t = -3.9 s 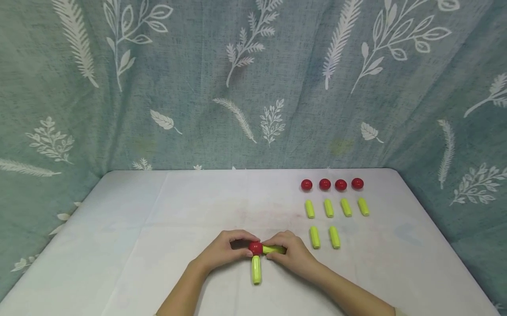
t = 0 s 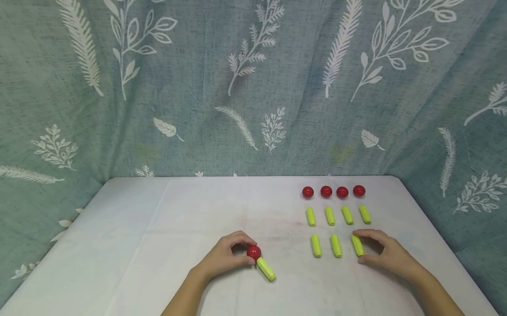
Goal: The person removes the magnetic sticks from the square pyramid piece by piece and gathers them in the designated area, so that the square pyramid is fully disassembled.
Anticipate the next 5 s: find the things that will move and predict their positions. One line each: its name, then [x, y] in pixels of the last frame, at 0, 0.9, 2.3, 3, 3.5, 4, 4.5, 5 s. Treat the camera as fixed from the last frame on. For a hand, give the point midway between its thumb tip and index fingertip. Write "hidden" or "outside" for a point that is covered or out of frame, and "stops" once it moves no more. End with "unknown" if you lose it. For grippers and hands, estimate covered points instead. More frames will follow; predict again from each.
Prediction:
red magnetic ball: [254, 253] [254, 254] [254, 253] [255, 250] [262, 230] [278, 212] [285, 197] [288, 190]
yellow-green magnetic stick: [266, 269] [271, 263] [281, 260] [296, 278] [321, 268] [352, 255] [376, 245] [377, 244]
left hand: [247, 253] [247, 254] [247, 255] [248, 249] [256, 230] [271, 210] [277, 196] [279, 189]
right hand: [344, 245] [304, 246] [265, 261] [280, 280] [307, 269] [336, 254] [360, 244] [361, 242]

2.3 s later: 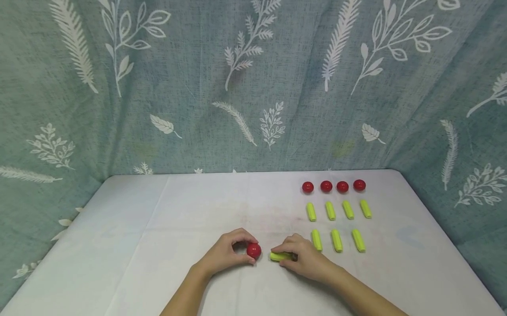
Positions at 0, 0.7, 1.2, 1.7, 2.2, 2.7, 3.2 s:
red magnetic ball: [253, 250] [255, 247] [262, 226] [278, 208] [284, 193] [287, 186] [288, 186]
yellow-green magnetic stick: [281, 256] [296, 274] [321, 265] [352, 251] [376, 240] stops
left hand: [247, 252] [248, 246] [255, 227] [270, 207] [277, 193] [279, 185] [279, 185]
right hand: [265, 257] [280, 277] [307, 265] [336, 250] [360, 240] stops

